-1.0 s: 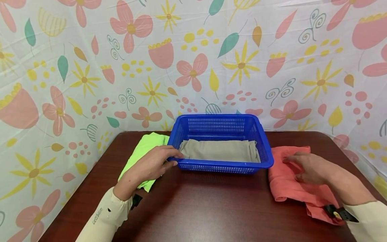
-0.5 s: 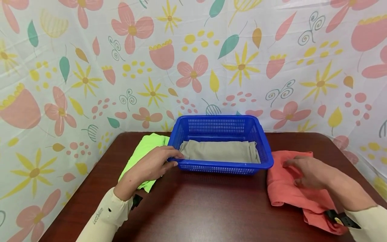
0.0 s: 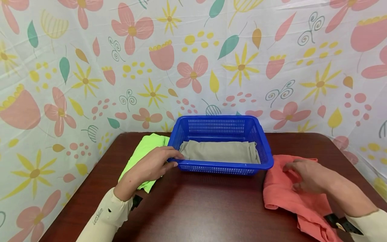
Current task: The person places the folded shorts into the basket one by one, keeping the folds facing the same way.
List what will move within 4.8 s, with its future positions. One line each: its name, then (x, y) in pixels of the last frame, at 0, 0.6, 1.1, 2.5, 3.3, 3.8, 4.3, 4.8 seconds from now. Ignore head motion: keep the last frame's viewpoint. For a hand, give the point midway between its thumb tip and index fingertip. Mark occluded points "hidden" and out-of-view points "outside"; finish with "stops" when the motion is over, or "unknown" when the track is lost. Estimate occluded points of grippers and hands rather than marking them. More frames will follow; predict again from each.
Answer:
folded coral shorts: (298, 193) (294, 196) (291, 199) (279, 206) (268, 209) (261, 211) (254, 213) (245, 214)
right hand: (295, 180) (292, 185) (291, 187) (281, 194) (274, 199) (265, 201) (259, 200) (252, 202)

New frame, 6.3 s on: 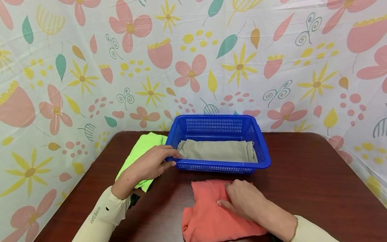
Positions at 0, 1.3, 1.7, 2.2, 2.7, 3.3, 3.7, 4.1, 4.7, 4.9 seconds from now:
folded coral shorts: (223, 211) (214, 209) (213, 209) (212, 209) (213, 209) (213, 208) (214, 209) (215, 209) stops
right hand: (231, 200) (222, 200) (221, 200) (221, 200) (222, 199) (222, 200) (224, 201) (226, 202) (229, 198) (232, 195)

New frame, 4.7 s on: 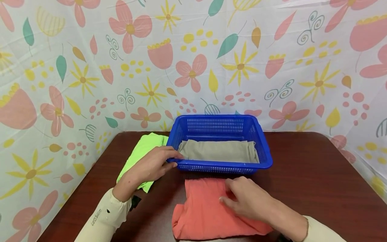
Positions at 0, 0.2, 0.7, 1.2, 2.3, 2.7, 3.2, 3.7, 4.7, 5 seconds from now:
left hand: (186, 162) (186, 162) (187, 163) (186, 163) (187, 186) (193, 190) (197, 188) (199, 186) (203, 199) (203, 199)
right hand: (231, 198) (234, 196) (241, 191) (247, 188) (250, 187) (249, 188) (246, 191) (247, 192) (247, 199) (246, 200)

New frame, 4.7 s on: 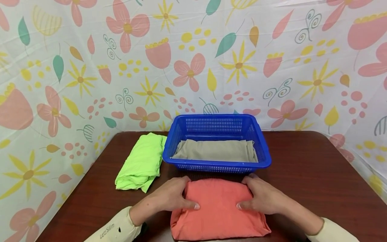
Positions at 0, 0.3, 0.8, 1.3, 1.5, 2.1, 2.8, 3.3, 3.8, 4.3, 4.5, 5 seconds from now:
right hand: (245, 199) (244, 200) (244, 201) (244, 199) (243, 200) (243, 205) (246, 209) (246, 208) (246, 206) (246, 205) stops

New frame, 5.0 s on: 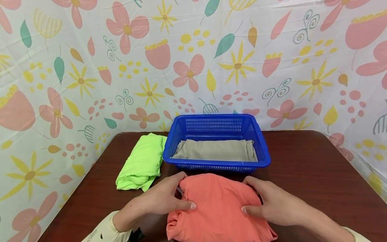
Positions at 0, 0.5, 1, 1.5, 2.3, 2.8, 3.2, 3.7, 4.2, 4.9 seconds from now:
folded coral shorts: (219, 209) (220, 207) (220, 204) (220, 198) (222, 186) (222, 177) (223, 169) (224, 161) (224, 156) (224, 144)
left hand: (200, 196) (200, 193) (200, 190) (198, 184) (201, 171) (202, 160) (200, 157) (201, 151) (202, 145) (204, 133)
right hand: (246, 202) (248, 197) (248, 195) (249, 188) (251, 177) (253, 169) (254, 162) (253, 155) (252, 148) (254, 137)

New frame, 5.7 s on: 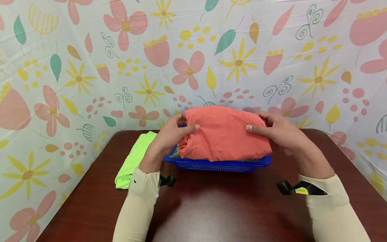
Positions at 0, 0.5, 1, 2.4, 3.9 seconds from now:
left hand: (202, 124) (204, 121) (205, 123) (208, 130) (212, 123)
right hand: (252, 125) (251, 122) (250, 125) (247, 131) (247, 123)

